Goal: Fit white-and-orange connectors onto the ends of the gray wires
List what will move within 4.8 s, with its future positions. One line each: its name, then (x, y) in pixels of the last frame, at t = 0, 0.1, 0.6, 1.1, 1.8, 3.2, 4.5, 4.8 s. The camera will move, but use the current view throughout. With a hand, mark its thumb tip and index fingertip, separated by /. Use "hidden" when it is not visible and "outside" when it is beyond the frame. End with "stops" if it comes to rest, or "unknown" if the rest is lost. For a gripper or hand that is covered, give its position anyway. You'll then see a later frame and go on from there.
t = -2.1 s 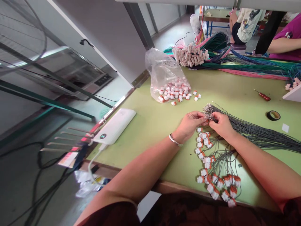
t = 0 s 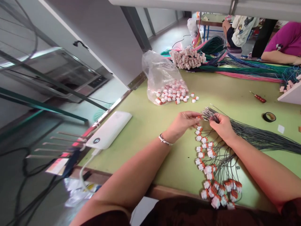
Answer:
white-and-orange connector: (199, 117) (200, 119) (202, 120) (201, 120) (202, 121) (199, 124) hidden hidden
left hand: (201, 120)/(201, 116) (203, 122)/(204, 117) (202, 121)/(203, 118) (201, 121)/(201, 118) (204, 122)/(202, 120) (180, 106)/(184, 104) (199, 117)/(200, 117) (199, 117)/(200, 117)
right hand: (210, 121)/(212, 123) (210, 122)/(212, 123) (210, 123)/(211, 125) (210, 123)/(212, 125) (209, 124)/(210, 124) (208, 119)/(209, 118) (208, 121)/(211, 123) (208, 122)/(210, 123)

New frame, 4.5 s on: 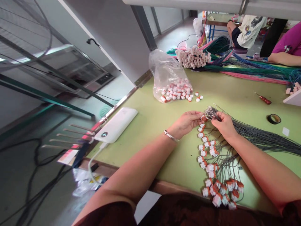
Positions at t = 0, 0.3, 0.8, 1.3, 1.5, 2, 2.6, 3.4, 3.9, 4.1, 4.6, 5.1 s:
white-and-orange connector: (203, 118) (203, 118) (204, 119) (207, 120) (207, 122) (209, 120) (209, 120) (206, 117) hidden hidden hidden hidden
white-and-orange connector: (198, 100) (198, 100) (198, 100) (198, 100) (198, 100) (198, 100) (198, 100) (198, 99) (204, 115) (205, 115) (206, 118) (211, 119)
left hand: (203, 116)/(204, 116) (203, 116)/(204, 116) (203, 118)/(203, 116) (209, 121)/(207, 120) (210, 122)/(207, 122) (210, 121)/(207, 119) (210, 122)/(207, 121) (198, 101)/(199, 100) (204, 115)/(206, 112) (204, 116)/(206, 114) (207, 119)/(208, 117) (209, 122)/(212, 124)

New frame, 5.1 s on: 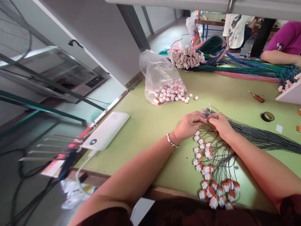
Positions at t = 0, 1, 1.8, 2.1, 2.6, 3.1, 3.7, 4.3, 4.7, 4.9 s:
white-and-orange connector: (187, 100) (187, 100) (187, 100) (187, 100) (187, 100) (187, 100) (187, 100) (187, 99) (188, 105) (202, 118)
left hand: (204, 123)/(206, 126) (204, 120)/(206, 120) (205, 120)/(203, 118) (205, 119)/(203, 117) (205, 120)/(204, 119) (206, 120)/(205, 119) (205, 121)/(205, 120) (189, 101)/(188, 99) (190, 107)/(192, 107) (203, 117)/(203, 118)

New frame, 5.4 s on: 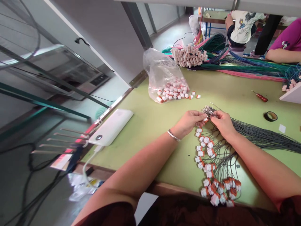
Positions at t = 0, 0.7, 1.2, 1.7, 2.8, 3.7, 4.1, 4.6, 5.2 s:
white-and-orange connector: (198, 96) (198, 96) (198, 96) (198, 96) (198, 96) (200, 112) (202, 118) (203, 119) (206, 120)
left hand: (206, 117)/(206, 119) (204, 114)/(204, 119) (205, 117)/(204, 119) (207, 117)/(204, 118) (206, 127)/(205, 127) (200, 113)/(201, 111) (203, 114)/(203, 115) (203, 116)/(204, 115) (206, 118)/(204, 117)

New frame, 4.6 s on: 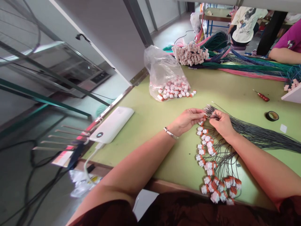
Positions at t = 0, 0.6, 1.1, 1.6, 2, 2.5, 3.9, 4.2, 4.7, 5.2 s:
white-and-orange connector: (191, 94) (191, 94) (191, 94) (192, 94) (193, 94) (198, 110) (204, 117) (207, 119) (207, 118) (203, 122)
left hand: (204, 115)/(205, 114) (207, 117)/(205, 116) (209, 117)/(205, 116) (194, 98)/(194, 97) (192, 99)/(195, 98) (198, 109)/(197, 109) (207, 118)/(207, 117) (208, 119)/(208, 119) (208, 118)/(207, 117) (207, 126)/(207, 124)

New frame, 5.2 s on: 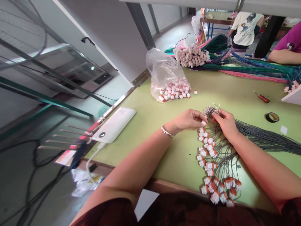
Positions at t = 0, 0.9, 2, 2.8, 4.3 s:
white-and-orange connector: (189, 95) (193, 97) (204, 116) (207, 119) (205, 118)
left hand: (207, 127)/(207, 125) (198, 100)/(201, 96) (203, 116)/(203, 114) (208, 121)/(207, 118) (194, 103)/(200, 99)

